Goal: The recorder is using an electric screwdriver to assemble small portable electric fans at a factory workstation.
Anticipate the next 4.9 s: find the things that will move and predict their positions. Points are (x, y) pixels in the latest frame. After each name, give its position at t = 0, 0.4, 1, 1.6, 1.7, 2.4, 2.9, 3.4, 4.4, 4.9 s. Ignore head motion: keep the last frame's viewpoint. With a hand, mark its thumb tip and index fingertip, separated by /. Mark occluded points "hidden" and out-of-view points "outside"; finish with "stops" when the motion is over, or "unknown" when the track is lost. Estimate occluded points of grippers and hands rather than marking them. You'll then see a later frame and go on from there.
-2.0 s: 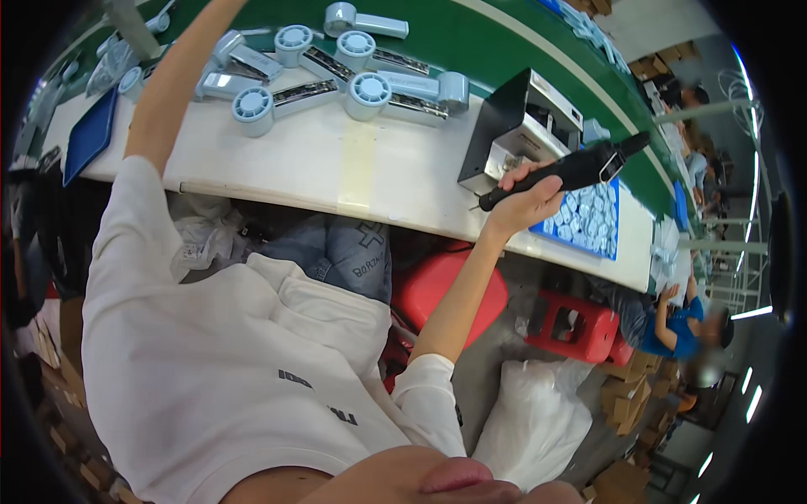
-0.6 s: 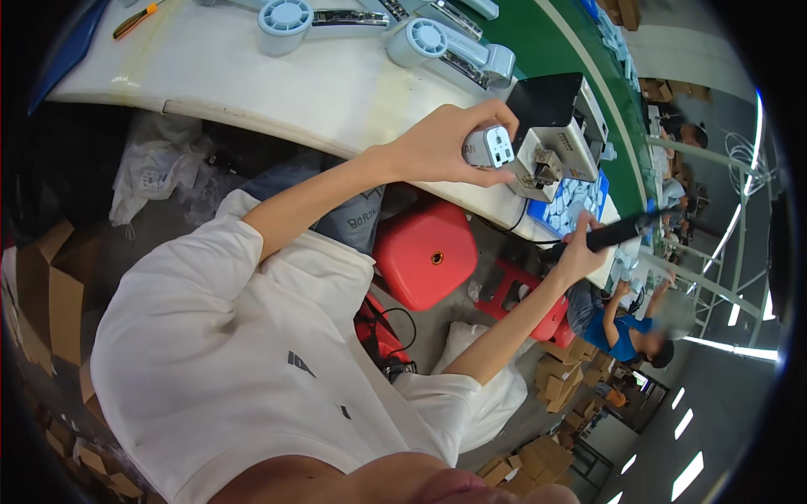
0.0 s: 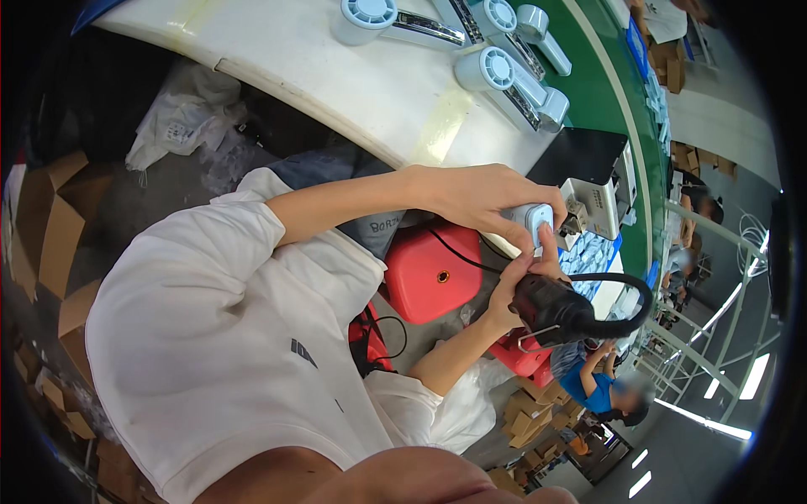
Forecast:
black electric screwdriver: (552, 306) (587, 308) (637, 260) (640, 251) (642, 251) (651, 263) (649, 259) (654, 313) (650, 308) (644, 281)
light blue handheld fan: (527, 224) (535, 224) (544, 221) (544, 212) stops
left hand: (530, 257)/(550, 223) (530, 254)/(553, 229) (530, 246)/(541, 218) (544, 242)/(550, 222) (546, 239)/(552, 221) (543, 244)/(557, 220) (537, 243)/(556, 220) (544, 243)/(552, 222) (542, 250)/(554, 226) (534, 249)/(550, 224)
right hand: (529, 247)/(543, 235) (576, 280)/(568, 278) (663, 302)/(644, 243) (670, 292)/(644, 237) (670, 293)/(643, 238) (702, 398)/(705, 272) (693, 396)/(698, 268) (649, 436)/(695, 336) (670, 398)/(687, 312) (673, 424)/(692, 294)

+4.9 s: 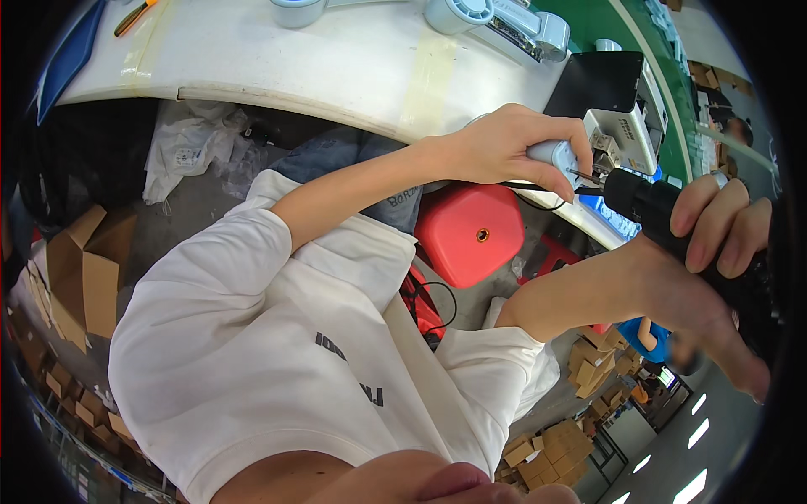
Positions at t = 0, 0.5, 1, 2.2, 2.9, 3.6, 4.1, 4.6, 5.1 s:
black electric screwdriver: (694, 233) (691, 229) (685, 260) (645, 182) (640, 146) (638, 142) (644, 183) (623, 177) (615, 179)
light blue handheld fan: (552, 161) (551, 160) (552, 158) (618, 33) stops
light blue handheld fan: hidden hidden hidden outside (491, 93) (459, 45) stops
light blue handheld fan: hidden hidden hidden hidden hidden outside outside (578, 168) (566, 180)
left hand: (563, 201)/(575, 168) (564, 199)/(575, 170) (568, 191)/(574, 167) outside (426, 80)/(478, 100) outside unknown
right hand: (721, 417)/(749, 253) (719, 419)/(759, 241) (698, 327)/(688, 221) (643, 185)/(620, 160) (639, 148)/(612, 140) (632, 143)/(608, 140) (638, 181)/(623, 164) (606, 172)/(618, 173) (609, 180)/(617, 180)

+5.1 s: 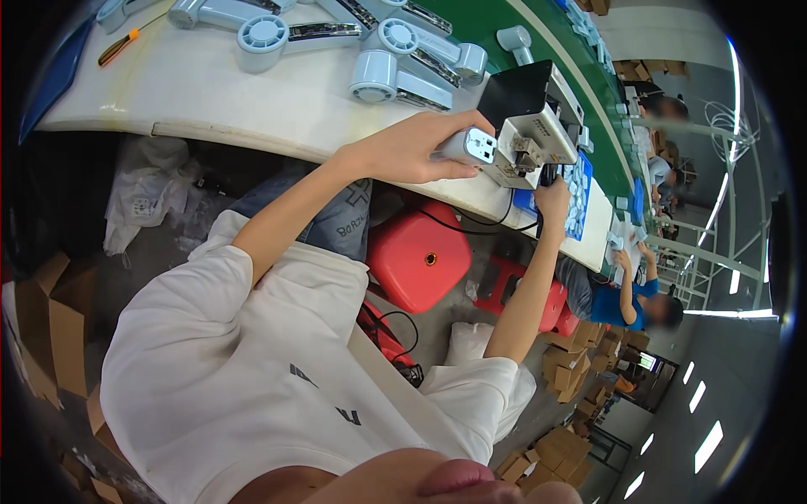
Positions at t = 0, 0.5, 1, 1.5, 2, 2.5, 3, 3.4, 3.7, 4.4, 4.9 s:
black electric screwdriver: (547, 183) (548, 183) (583, 186) (568, 190) (579, 202) (559, 194) (562, 192) (589, 193) (586, 216) (634, 216) (619, 172)
light blue handheld fan: (467, 147) (469, 151) (471, 145) (488, 133) (487, 141) (479, 139) (479, 142) (480, 143) (485, 165) (484, 153) (476, 139)
small light blue end cap: hidden hidden hidden hidden hidden hidden hidden hidden (529, 201) (481, 153) (484, 157)
left hand: (470, 176)/(487, 142) (478, 178)/(494, 150) (475, 173)/(490, 145) (476, 168)/(494, 137) (480, 172)/(494, 137) (482, 179)/(499, 143) (483, 177)/(499, 145) (487, 176)/(501, 143) (487, 209)/(495, 161) (483, 170)/(494, 151) (490, 183)/(495, 157)
right hand: (542, 185)/(549, 183) (536, 182)/(545, 185) (569, 183)/(572, 192) (555, 195)/(560, 202) (561, 201)/(564, 205) (537, 204)/(545, 211) (540, 199)/(549, 212) (566, 197)/(568, 206) (542, 194)/(552, 202) (678, 245)/(653, 193) (642, 193)/(612, 146)

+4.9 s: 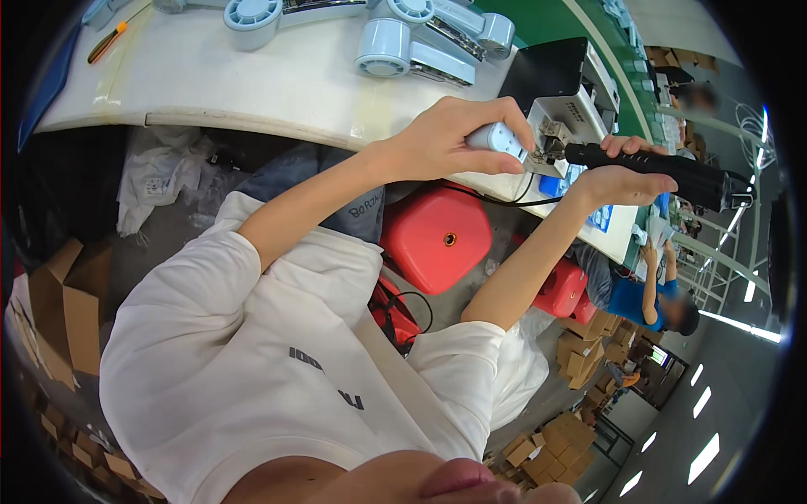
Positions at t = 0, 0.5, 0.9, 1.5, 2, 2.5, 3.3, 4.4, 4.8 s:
black electric screwdriver: (656, 170) (691, 220) (665, 172) (660, 173) (676, 206) (653, 179) (655, 191) (653, 189) (684, 292)
light blue handheld fan: (497, 140) (490, 133) (489, 138) (490, 140) (491, 140) (492, 137) (491, 141) (491, 139) (477, 136)
left hand: (514, 172)/(521, 143) (514, 168)/(521, 139) (514, 171)/(523, 140) (524, 182)/(527, 145) (513, 177)/(520, 148) (515, 175)/(522, 144) (515, 181)/(520, 147) (515, 185)/(521, 148) (498, 172)/(505, 139)
right hand: (680, 198)/(649, 139) (738, 353)/(754, 224) (745, 348)/(736, 154) (731, 353)/(728, 160) (704, 263)/(672, 182) (678, 215)/(638, 157) (727, 371)/(744, 196) (729, 367)/(727, 179) (680, 391)/(718, 272)

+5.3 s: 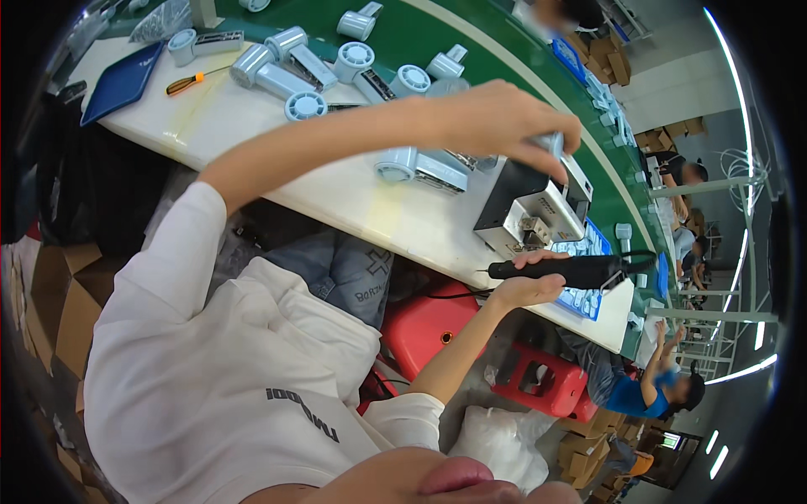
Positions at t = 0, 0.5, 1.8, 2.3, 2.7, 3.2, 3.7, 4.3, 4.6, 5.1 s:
black electric screwdriver: (567, 271) (571, 246) (534, 197) (547, 193) (546, 207) (563, 240) (568, 253) (565, 254) (563, 247) (568, 253)
light blue handheld fan: (530, 136) (498, 77) (530, 106) (530, 106) (530, 106) (530, 106) (530, 106) hidden hidden hidden
light blue handheld fan: (359, 20) (359, 20) (359, 20) (427, 21) (200, 87) (224, 95) (213, 103) stops
left hand: (556, 178)/(560, 148) (529, 69)/(521, 32) (482, 106)/(486, 75) (432, 43)/(434, 23) (205, 105)/(209, 79) (248, 127)/(245, 76) (268, 252)/(270, 241) (207, 280)/(208, 275) (208, 274)/(210, 269) (225, 263)/(226, 260)
right hand: (568, 279)/(558, 245) (554, 253)/(548, 233) (506, 205)/(520, 210) (513, 209)/(525, 211) (531, 212)/(533, 204) (557, 246)/(551, 230) (545, 263)/(544, 242) (564, 258)/(551, 244) (562, 248)/(549, 238) (573, 257)/(558, 237)

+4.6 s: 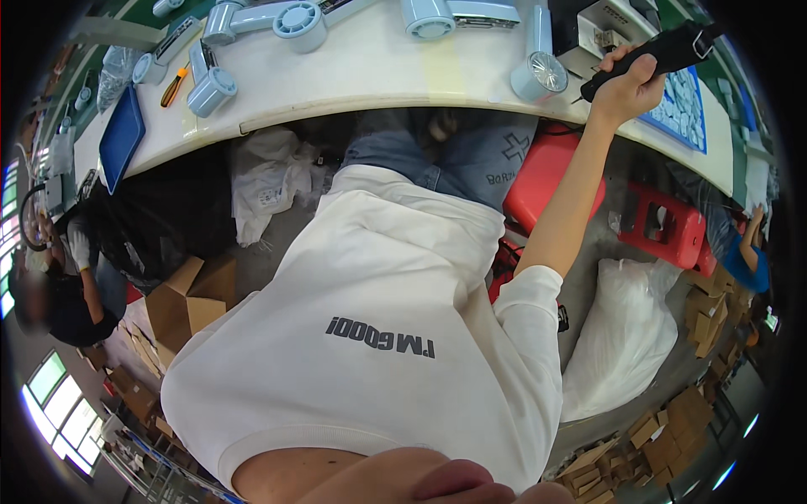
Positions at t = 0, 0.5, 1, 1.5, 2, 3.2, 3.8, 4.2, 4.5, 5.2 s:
black electric screwdriver: (653, 59) (660, 67) (669, 94) (669, 81) (661, 69) (665, 71) (672, 93) (689, 84) (654, 69) (661, 233)
light blue handheld fan: hidden hidden hidden outside outside (157, 97) (154, 101) stops
light blue handheld fan: hidden hidden hidden hidden hidden outside outside outside outside (585, 133)
left hand: (304, 216)/(304, 211) (314, 198)/(315, 194) (329, 208)/(330, 207) (343, 185)/(340, 185) outside (171, 106)/(153, 102) outside unknown
right hand: (653, 59)/(633, 51) (669, 71)/(641, 50) (687, 110)/(649, 75) (678, 91)/(644, 67) (652, 74)/(632, 53) (668, 73)/(640, 52) (679, 93)/(652, 70) (665, 90)/(674, 95) (641, 75)/(658, 75) (628, 153)/(649, 170)

